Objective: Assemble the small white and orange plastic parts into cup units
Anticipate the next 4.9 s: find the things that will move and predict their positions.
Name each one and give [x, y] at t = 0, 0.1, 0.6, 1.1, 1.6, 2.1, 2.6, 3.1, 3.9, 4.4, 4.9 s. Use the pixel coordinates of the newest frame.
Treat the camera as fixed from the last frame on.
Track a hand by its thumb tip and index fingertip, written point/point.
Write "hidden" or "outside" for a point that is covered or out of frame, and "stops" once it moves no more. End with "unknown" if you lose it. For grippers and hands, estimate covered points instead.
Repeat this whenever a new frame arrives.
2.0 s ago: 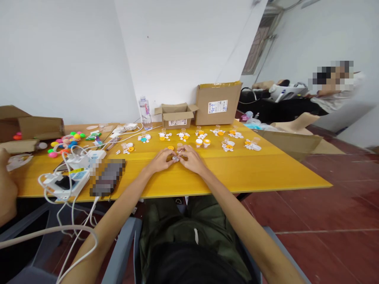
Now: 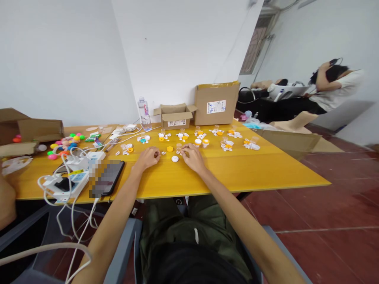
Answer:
left hand: [157, 156]/[159, 158] [157, 157]/[159, 159] [158, 156]/[160, 159] [164, 156]/[165, 158] [165, 156]/[167, 159] [166, 156]/[168, 160] [169, 155]/[170, 158] [172, 157]/[173, 159] stops
right hand: [181, 152]/[177, 155] [181, 152]/[177, 154] [182, 151]/[178, 154] [181, 151]/[178, 154] [181, 151]/[178, 155] [181, 152]/[177, 155] [174, 160]/[172, 158] stops

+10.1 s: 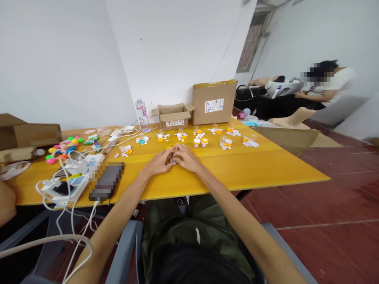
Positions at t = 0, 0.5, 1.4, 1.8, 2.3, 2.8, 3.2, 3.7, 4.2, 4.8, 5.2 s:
left hand: [175, 163]/[175, 156] [174, 163]/[175, 157] [175, 163]/[176, 155] [175, 163]/[175, 156] [175, 163]/[176, 155] [173, 163]/[176, 154] [159, 156]/[164, 148] [158, 155]/[162, 155] [161, 155]/[167, 148] [166, 155]/[167, 156] [168, 150]/[169, 152]
right hand: [171, 159]/[172, 162] [172, 158]/[172, 161] [173, 157]/[170, 161] [172, 158]/[171, 161] [171, 158]/[170, 160] [174, 153]/[171, 155] [178, 149]/[174, 151] [179, 150]/[176, 153] [178, 153]/[175, 153] [179, 152]/[175, 153] [173, 153]/[170, 153]

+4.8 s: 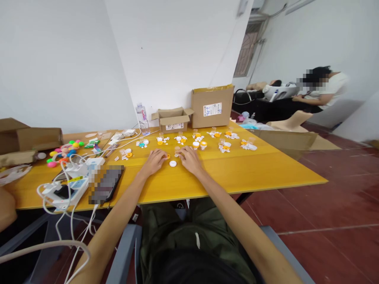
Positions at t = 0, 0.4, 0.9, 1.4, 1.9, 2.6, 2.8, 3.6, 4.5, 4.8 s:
orange round plastic insert: [168, 155] [169, 154] [172, 156] [172, 156] [174, 160] stops
left hand: [166, 158]/[167, 160] [168, 153]/[169, 155] [171, 155]/[172, 156] [172, 156]/[172, 159] [174, 161]/[173, 163] [175, 164]/[173, 162] stops

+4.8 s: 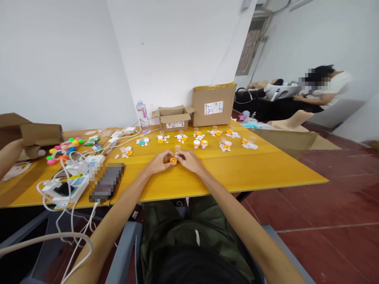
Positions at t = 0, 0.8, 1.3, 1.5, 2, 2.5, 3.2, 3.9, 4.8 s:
small white patterned plastic piece: hidden hidden [183, 156] [183, 156] [183, 154] [183, 154] [183, 153] [177, 152] [175, 153]
left hand: [175, 163]/[173, 159] [171, 160]/[172, 155] [165, 161]/[169, 154] [160, 158]/[165, 152] [161, 155]/[164, 157] [159, 151]/[162, 152] [166, 154]/[164, 149] [163, 150]/[161, 146] [162, 148]/[159, 150]
right hand: [174, 157]/[174, 161] [176, 155]/[175, 158] [187, 150]/[185, 151] [182, 154]/[182, 156] [183, 155]/[182, 157] [182, 152]/[177, 152] [180, 150]/[177, 151] [178, 151]/[173, 151] [175, 150]/[172, 151]

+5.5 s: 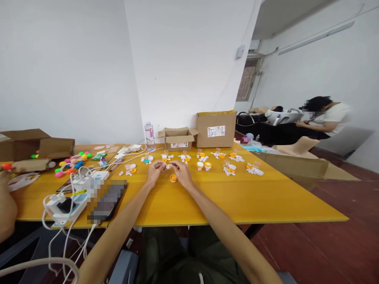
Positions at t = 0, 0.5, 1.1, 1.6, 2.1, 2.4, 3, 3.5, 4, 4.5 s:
small white patterned plastic piece: [170, 166] [170, 166] [172, 167] [174, 165] [174, 165] [173, 165] [174, 165] [173, 165] [172, 164] [163, 162]
left hand: [167, 164]/[165, 165] [169, 163]/[167, 163] [173, 166]/[170, 166] [174, 167]/[173, 165] [175, 167]/[172, 166] [174, 167]/[172, 166] [174, 167]/[172, 166] [174, 166]/[172, 166] [173, 167]/[172, 163] [165, 162]/[164, 159]
right hand: [170, 164]/[166, 166] [172, 164]/[168, 166] [172, 164]/[169, 167] [175, 163]/[173, 165] [175, 163]/[173, 166] [174, 164]/[171, 165] [175, 165]/[172, 166] [174, 165]/[172, 166] [173, 164]/[170, 166] [177, 175]/[179, 176]

